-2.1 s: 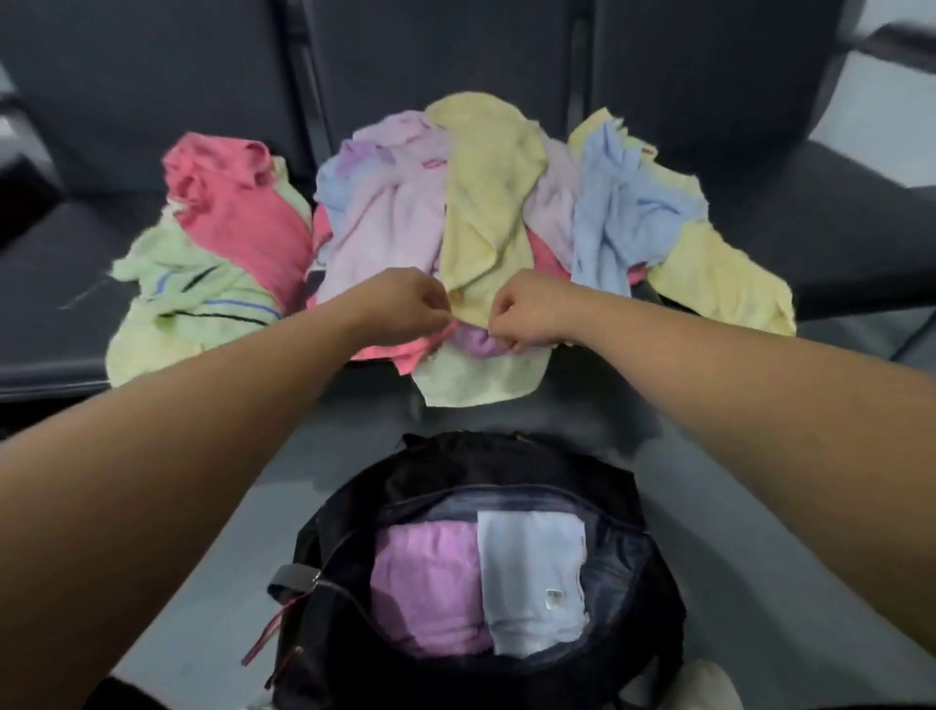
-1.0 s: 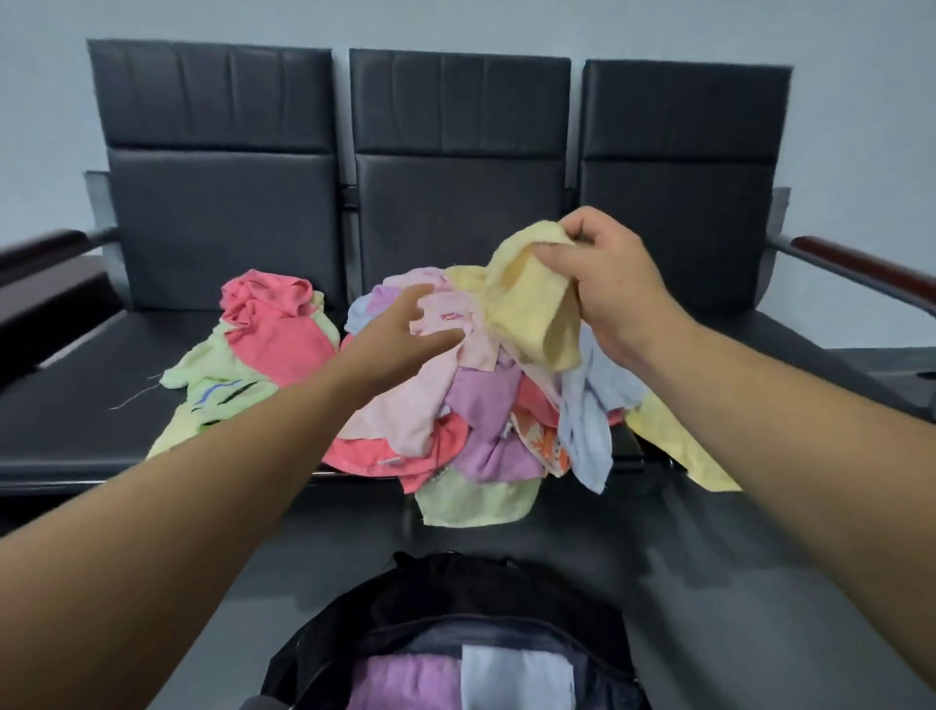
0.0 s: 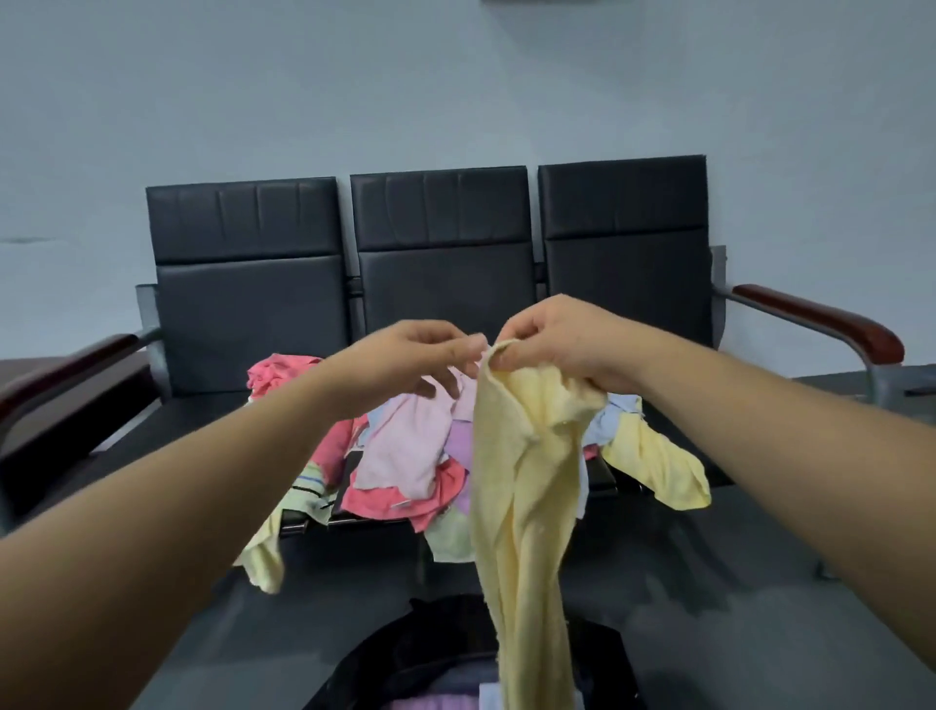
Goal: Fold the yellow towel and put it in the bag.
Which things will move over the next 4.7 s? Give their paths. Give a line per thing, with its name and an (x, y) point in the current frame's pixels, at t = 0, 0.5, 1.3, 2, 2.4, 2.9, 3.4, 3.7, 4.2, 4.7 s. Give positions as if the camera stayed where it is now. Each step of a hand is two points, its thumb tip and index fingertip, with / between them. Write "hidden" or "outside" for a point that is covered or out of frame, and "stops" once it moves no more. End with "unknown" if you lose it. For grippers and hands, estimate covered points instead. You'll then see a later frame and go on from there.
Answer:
yellow towel: (526, 512) (510, 549) (493, 556) (494, 573) (509, 557) (518, 429) (473, 434) (480, 445) (449, 514) (478, 529)
left hand: (488, 352)/(479, 367) (446, 379)/(436, 398) (364, 406)/(355, 413) (459, 399)/(451, 410) (439, 452)/(427, 462) (436, 264)/(444, 297) (414, 265)/(410, 269) (406, 270)/(406, 271) (446, 345)/(447, 352) (460, 496)/(470, 497)
right hand: (487, 367)/(496, 373) (545, 420)/(573, 420) (569, 374)/(571, 381) (471, 393)/(470, 405) (489, 372)/(497, 386) (553, 215)/(527, 219) (546, 237)/(539, 250) (534, 266)/(532, 258) (460, 387)/(446, 390) (489, 358)/(479, 359)

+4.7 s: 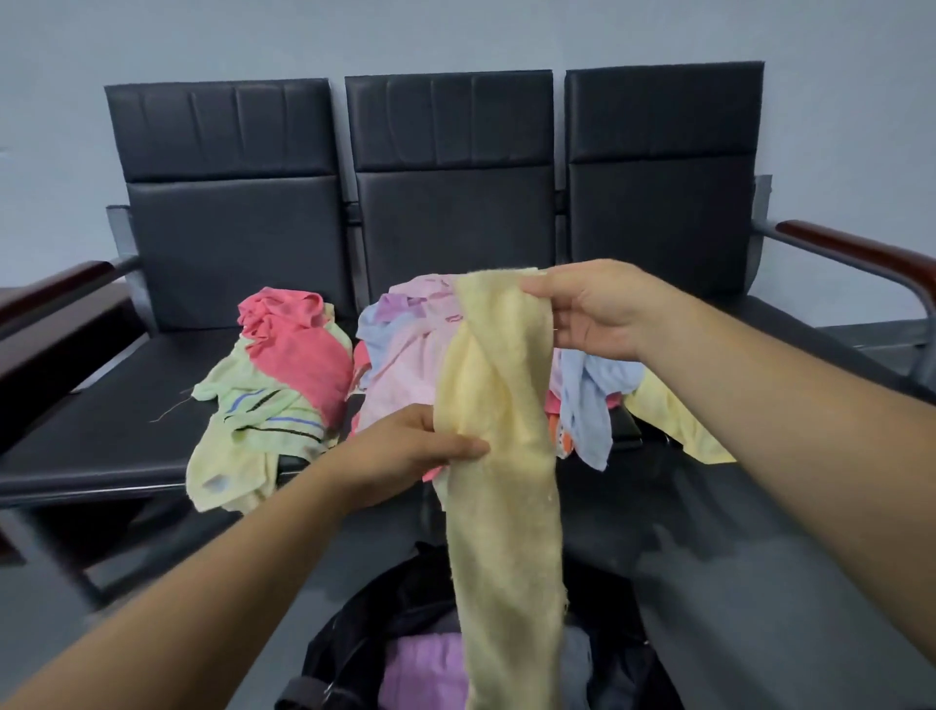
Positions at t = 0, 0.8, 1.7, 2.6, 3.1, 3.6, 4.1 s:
yellow towel: (503, 490) (452, 461) (463, 491) (475, 466) (471, 460) stops
left hand: (484, 453)/(494, 453) (436, 382)/(448, 372) (426, 422)/(442, 414) (400, 380)/(414, 374) (402, 392)/(411, 383) (404, 377)/(409, 383) (414, 398)/(414, 352)
right hand: (520, 290)/(506, 291) (483, 407)/(460, 408) (499, 404)/(488, 403) (524, 372)/(517, 372) (528, 364)/(523, 365) (537, 359)/(536, 359) (510, 408)/(516, 343)

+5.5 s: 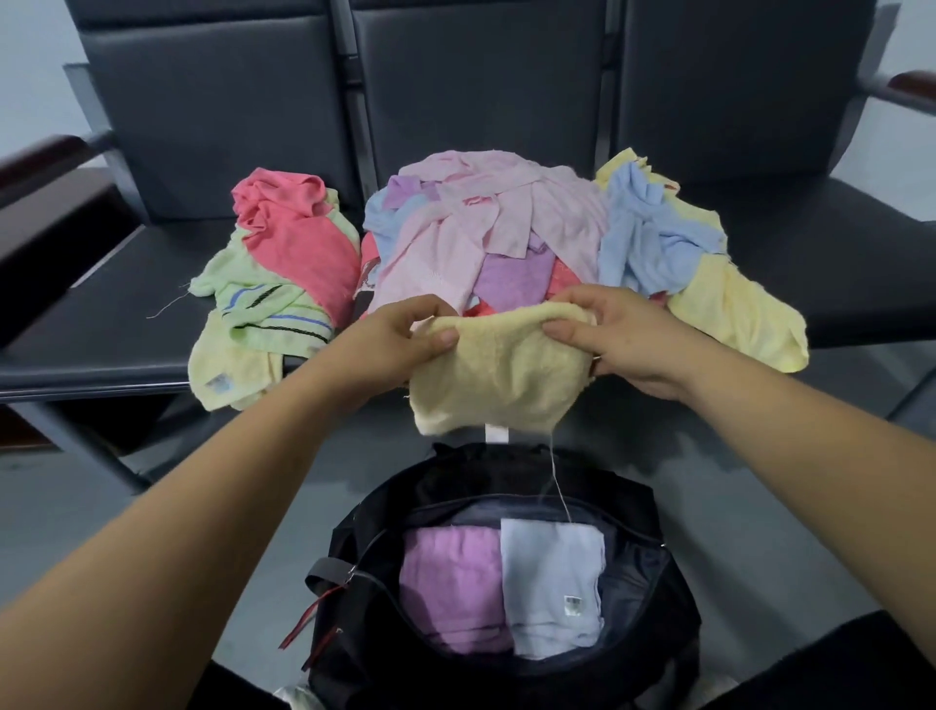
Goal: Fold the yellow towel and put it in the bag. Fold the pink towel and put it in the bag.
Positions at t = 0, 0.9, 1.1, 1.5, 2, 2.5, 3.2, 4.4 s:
yellow towel: (500, 369) (518, 390) (527, 402) (516, 369) (527, 460) (547, 559) (551, 564) (539, 560)
left hand: (460, 334)/(458, 340) (460, 311)/(459, 315) (474, 336)/(467, 316) (455, 330)/(445, 325) (480, 430)/(466, 439) (526, 536)/(500, 544) (510, 572)/(497, 567) (392, 299)/(390, 306)
right hand: (542, 329)/(538, 327) (560, 302)/(562, 292) (559, 327)/(553, 304) (554, 329)/(557, 309) (559, 432)/(564, 421) (572, 535)/(588, 534) (601, 582)/(605, 566) (452, 311)/(463, 327)

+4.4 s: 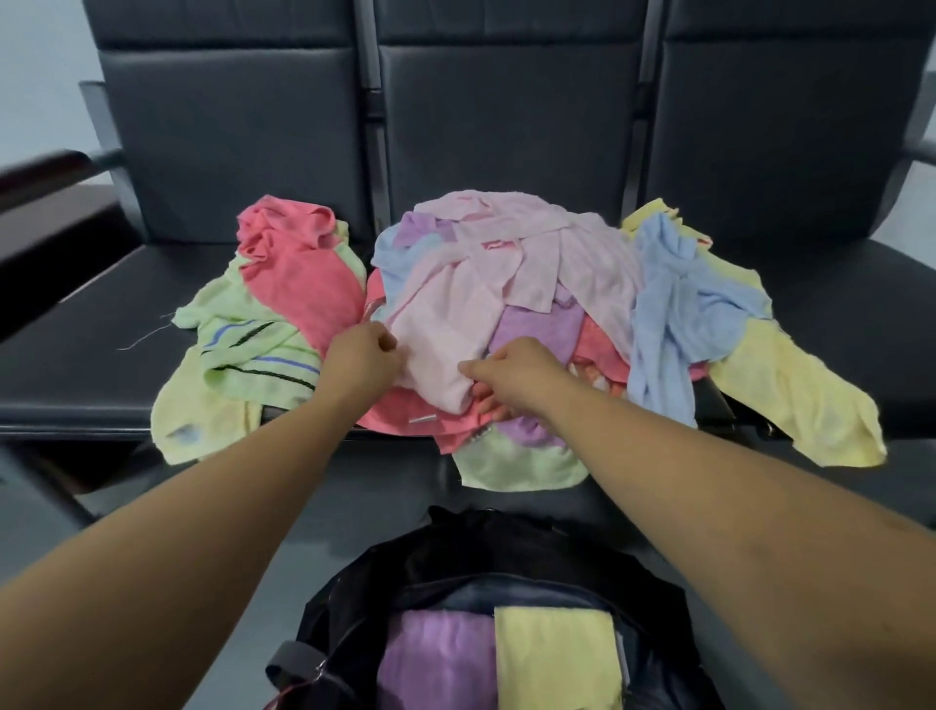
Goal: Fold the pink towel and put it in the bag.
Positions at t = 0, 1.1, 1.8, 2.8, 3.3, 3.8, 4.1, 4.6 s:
light pink towel: (450, 315) (679, 227) (658, 303) (684, 658) (613, 630) (531, 578) (557, 529) (527, 424)
left hand: (394, 349)/(391, 357) (593, 251)/(600, 269) (569, 450)/(531, 408) (567, 340)/(515, 369) (494, 388)/(412, 368) (364, 373)/(328, 395) (320, 282)/(298, 308) (271, 135)/(278, 128)
right hand: (462, 369)/(473, 388) outside outside/(689, 62) (615, 316)/(621, 331) (677, 424)/(717, 431) (713, 375)/(734, 398) (799, 295)/(813, 324) (862, 106)/(888, 87)

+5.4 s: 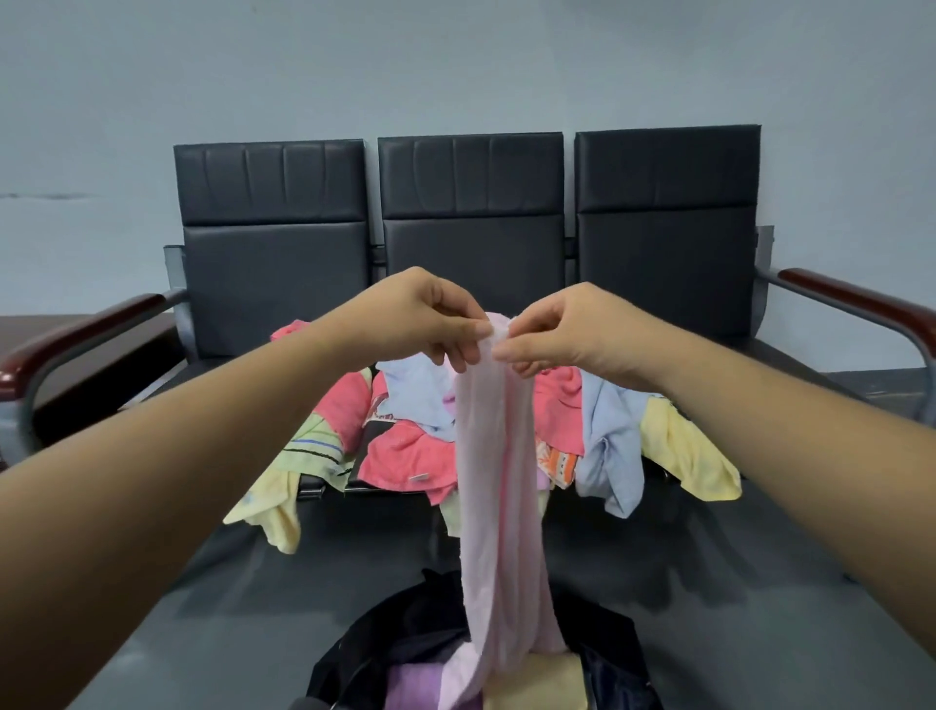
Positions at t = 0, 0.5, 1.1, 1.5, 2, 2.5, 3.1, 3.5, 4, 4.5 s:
light pink towel: (500, 505) (513, 470) (522, 473) (496, 478) (487, 493) (502, 496) (468, 486) (495, 477) (467, 504) (468, 489)
left hand: (488, 327)/(485, 342) (458, 426)/(454, 426) (460, 312)/(448, 321) (433, 307)/(441, 312) (485, 330)/(480, 341) (476, 413)/(504, 414) (415, 367)/(457, 380) (466, 437)/(487, 432) (436, 440)/(446, 431) (428, 406)/(440, 412)
right hand: (495, 355)/(501, 356) (557, 320)/(563, 327) (596, 288)/(608, 300) (572, 309)/(568, 305) (503, 359)/(492, 362) (542, 361)/(541, 356) (484, 404)/(470, 399) (514, 370)/(500, 371) (495, 405)/(482, 397) (515, 399)/(505, 396)

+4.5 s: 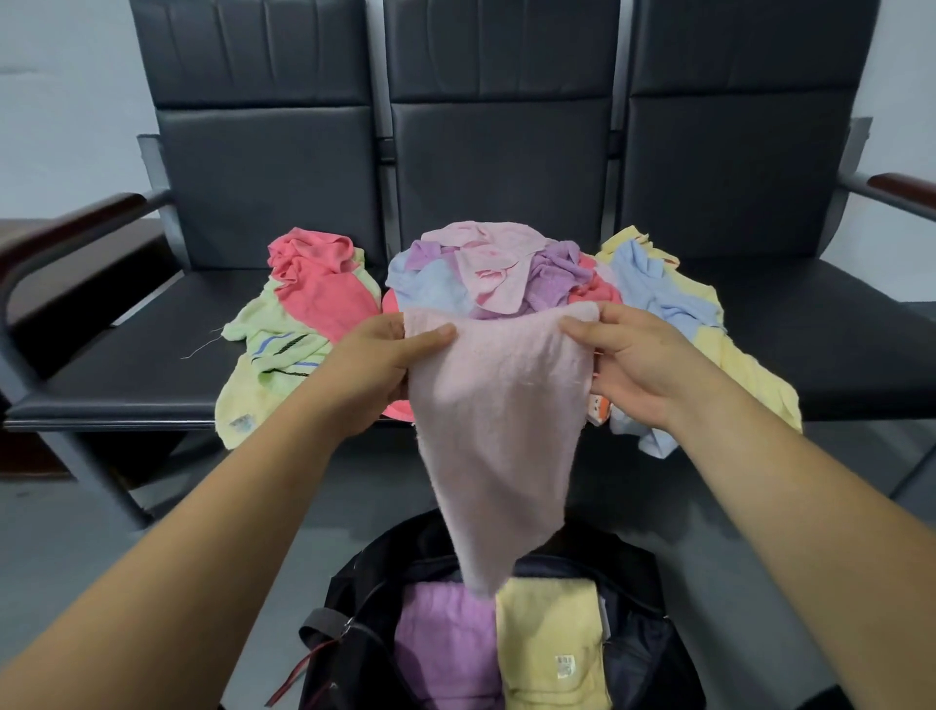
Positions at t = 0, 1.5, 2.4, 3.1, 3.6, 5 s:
light pink towel: (497, 432) (512, 424) (495, 423) (514, 431) (518, 470) (503, 430)
left hand: (450, 332)/(464, 339) (429, 335)/(441, 322) (456, 365)/(453, 289) (465, 367)/(465, 379) (457, 389)/(472, 382) (468, 376)/(457, 348)
right hand: (560, 325)/(545, 321) (570, 314)/(560, 300) (540, 350)/(564, 290) (535, 372)/(549, 363) (554, 399)/(548, 376) (543, 383)/(534, 344)

